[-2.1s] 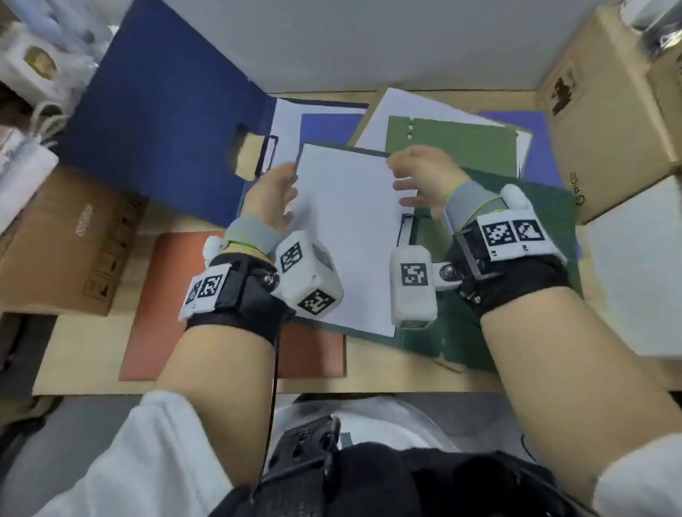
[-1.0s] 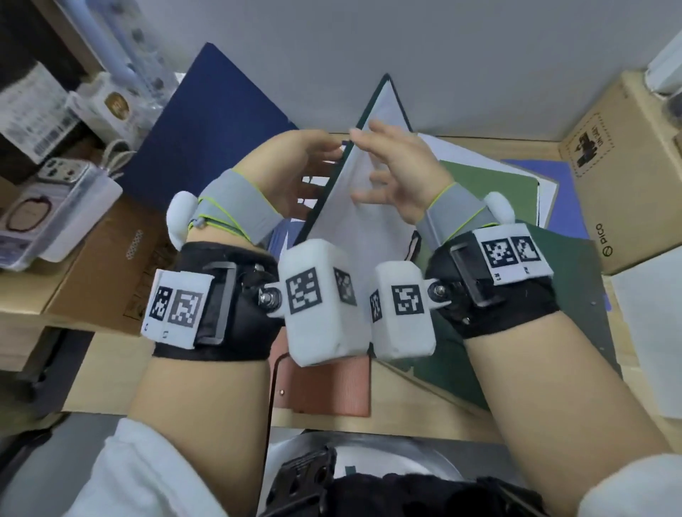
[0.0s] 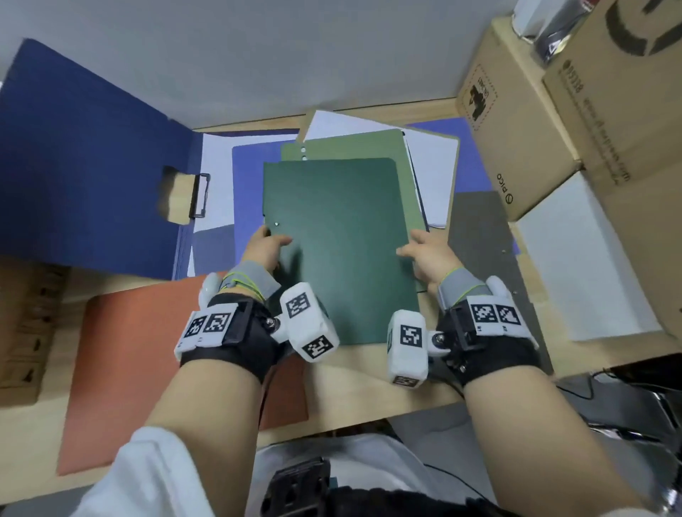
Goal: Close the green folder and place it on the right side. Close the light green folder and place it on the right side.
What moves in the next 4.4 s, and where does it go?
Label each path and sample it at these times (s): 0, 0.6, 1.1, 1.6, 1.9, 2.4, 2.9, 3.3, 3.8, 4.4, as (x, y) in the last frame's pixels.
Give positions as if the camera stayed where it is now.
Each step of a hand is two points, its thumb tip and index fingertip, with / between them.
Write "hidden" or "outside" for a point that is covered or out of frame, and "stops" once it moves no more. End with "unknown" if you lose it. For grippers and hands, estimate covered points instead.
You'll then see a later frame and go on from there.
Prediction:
dark green folder: (341, 247) (291, 124) (352, 126) (340, 199) (333, 241) (443, 264) (462, 270) (463, 261) stops
light green folder: (362, 149) (362, 149) (362, 149) (362, 149) (362, 149) (362, 149) (362, 149) (362, 149) (346, 201) (369, 155)
left hand: (293, 239)/(278, 230) (244, 112)/(222, 99) (238, 162)/(208, 146) (250, 226)/(245, 196) (269, 265)/(273, 251) (398, 263)/(395, 257) (393, 263)/(391, 269) (306, 245)/(281, 229) (317, 218)/(319, 215) (332, 195)/(332, 166)
right hand: (398, 253)/(403, 244) (366, 185)/(365, 173) (495, 84)/(439, 94) (408, 220)/(415, 168) (402, 280)/(391, 256) (482, 272)/(501, 257) (460, 289)/(466, 250) (353, 271)/(348, 240) (350, 273)/(350, 235) (358, 224)/(359, 177)

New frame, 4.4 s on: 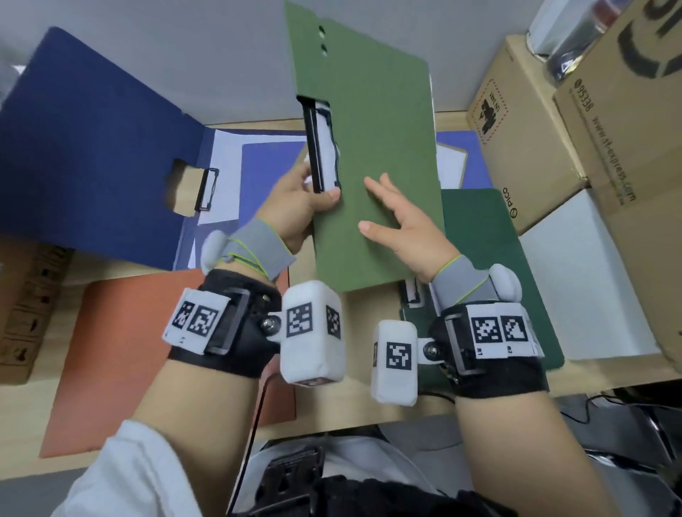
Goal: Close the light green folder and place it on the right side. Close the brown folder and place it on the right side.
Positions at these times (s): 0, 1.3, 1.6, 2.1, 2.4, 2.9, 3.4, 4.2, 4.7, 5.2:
light green folder: (373, 155) (432, 282) (432, 282) (432, 282) (432, 282) (432, 282) (432, 282) hidden hidden hidden
reddish brown folder: (139, 357) (139, 357) (126, 352) (216, 325) (236, 252) (282, 174) (236, 146) (438, 255) (463, 273) (467, 267)
left hand: (335, 195)/(338, 166) (260, 326)/(231, 272) (262, 318)/(232, 267) (277, 278)/(271, 216) (292, 311)/(308, 215) (254, 225)/(260, 178) (149, 95)/(161, 95) (388, 253)/(398, 255) (428, 292)/(415, 277) (254, 264)/(237, 252)
right hand: (359, 225)/(363, 179) (284, 281)/(297, 264) (273, 279)/(280, 274) (300, 206)/(303, 191) (365, 148)/(349, 126) (408, 127)/(397, 120) (377, 123)/(365, 143) (472, 236)/(497, 223) (455, 256)/(468, 240) (376, 239)/(370, 227)

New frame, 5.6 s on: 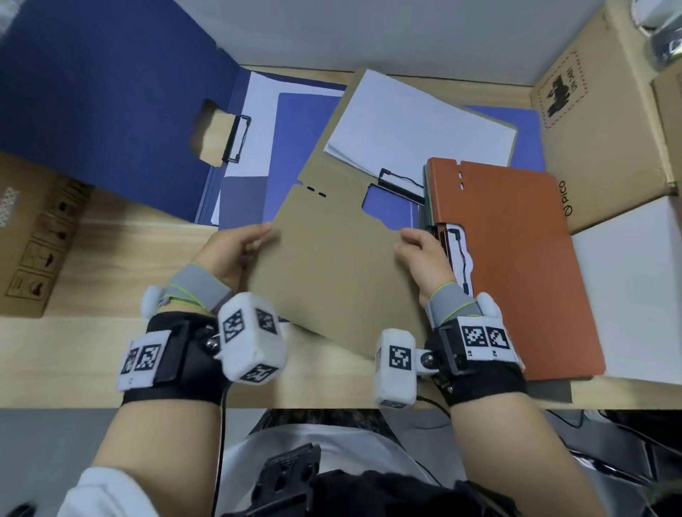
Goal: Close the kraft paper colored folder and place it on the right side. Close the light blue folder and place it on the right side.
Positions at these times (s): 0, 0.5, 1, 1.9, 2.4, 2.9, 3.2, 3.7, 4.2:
kraft paper colored folder: (368, 213) (361, 205) (294, 213) (361, 125) (390, 147) (362, 131) (335, 71) (471, 230) (514, 250)
left hand: (274, 226)/(279, 236) (348, 321)/(356, 287) (207, 201)/(200, 190) (297, 167)/(303, 166) (377, 240)/(377, 231) (359, 204)/(351, 197) (300, 155)/(299, 138) (424, 281)/(428, 267) (445, 295)/(451, 279)
right hand: (396, 246)/(397, 230) (386, 234)/(398, 217) (395, 256)/(391, 226) (396, 240)/(384, 252) (412, 245)/(402, 246) (410, 225)/(412, 216) (413, 194)/(416, 185) (476, 242)/(499, 227) (458, 257)/(477, 233)

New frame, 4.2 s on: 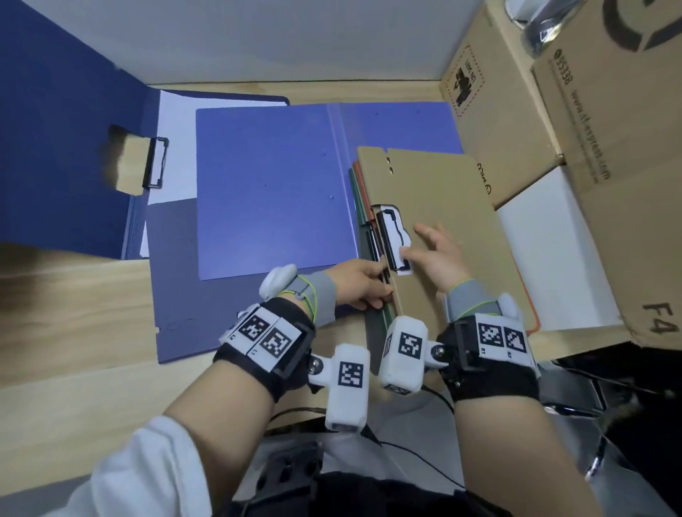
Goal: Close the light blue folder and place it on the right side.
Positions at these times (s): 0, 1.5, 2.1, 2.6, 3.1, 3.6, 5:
light blue folder: (325, 187) (277, 182) (257, 189) (259, 186) (247, 158) (235, 173) (191, 138)
left hand: (391, 287)/(395, 270) (200, 233)/(189, 213) (177, 239)/(162, 231) (177, 241)/(166, 227) (154, 206)/(135, 181) (115, 224)/(113, 213) (210, 187)/(226, 160)
right hand: (397, 248)/(412, 222) (318, 259)/(344, 226) (312, 287)/(341, 227) (325, 262)/(340, 227) (317, 239)/(328, 217) (311, 255)/(315, 208) (261, 225)/(224, 191)

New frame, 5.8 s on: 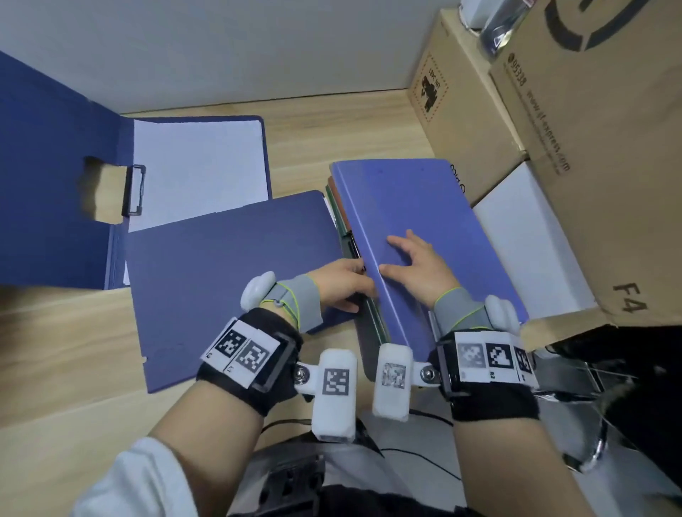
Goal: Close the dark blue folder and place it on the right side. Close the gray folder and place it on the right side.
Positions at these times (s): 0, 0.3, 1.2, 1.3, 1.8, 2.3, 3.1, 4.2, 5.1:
light blue folder: (426, 240) (424, 239) (346, 200) stops
dark blue folder: (234, 272) (234, 272) (207, 271) (185, 256) outside (330, 174) (437, 240) (459, 217) (408, 254)
gray folder: (368, 341) (368, 341) (368, 341) (368, 341) (368, 341) (368, 341) (368, 341) (362, 250) (324, 297)
left hand: (379, 293)/(392, 276) (354, 281)/(367, 249) (150, 281)/(150, 278) (125, 258)/(125, 252) outside (277, 166)/(188, 147) (347, 258)/(340, 258) (364, 260)/(363, 264) (330, 269)/(324, 271)
right hand: (379, 266)/(387, 233) (368, 266)/(376, 227) (277, 294)/(278, 264) (267, 284)/(275, 242) (249, 139)/(270, 118) (432, 133)/(436, 135) (416, 244)/(428, 221) (367, 270)/(395, 192) (347, 283)/(375, 188)

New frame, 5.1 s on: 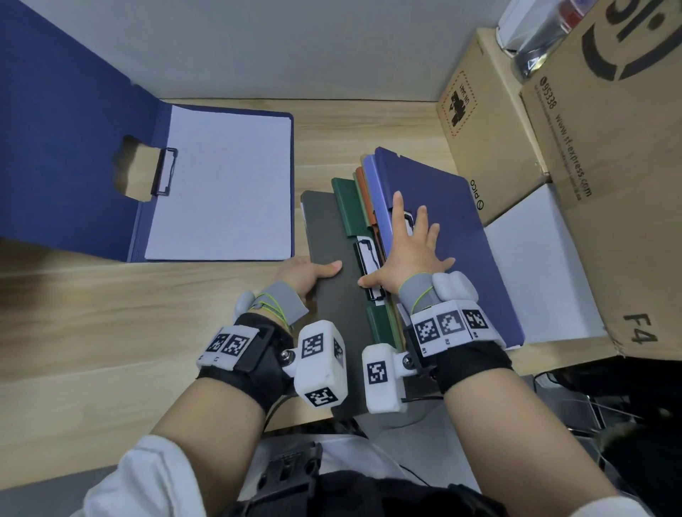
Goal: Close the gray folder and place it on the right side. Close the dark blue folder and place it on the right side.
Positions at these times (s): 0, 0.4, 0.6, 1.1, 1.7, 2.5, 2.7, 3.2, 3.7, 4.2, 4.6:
gray folder: (336, 293) (268, 287) (233, 252) (227, 148) (245, 54) (344, 193) (410, 240) (435, 261) (443, 254) stops
dark blue folder: (149, 171) (149, 171) (149, 171) (149, 171) (149, 171) (149, 171) (149, 171) (149, 171) (149, 171) (154, 175) (236, 179)
left hand: (344, 268)/(336, 269) (232, 245)/(232, 244) (185, 217)/(186, 217) (130, 137)/(119, 91) (335, 216)/(253, 90) (303, 209)/(291, 181) (366, 248)/(370, 230) (392, 271)/(368, 235) (173, 261)/(162, 265) (0, 229)/(59, 210) (157, 230)/(153, 217)
right hand: (359, 284)/(396, 194) (352, 286)/(384, 202) (355, 266)/(382, 206) (341, 143)/(349, 114) (274, 77)/(301, 57) (402, 189)/(405, 195) (454, 232)/(473, 226) (438, 263)/(452, 238) (300, 200)/(300, 180) (273, 223)/(292, 211) (326, 185)/(306, 208)

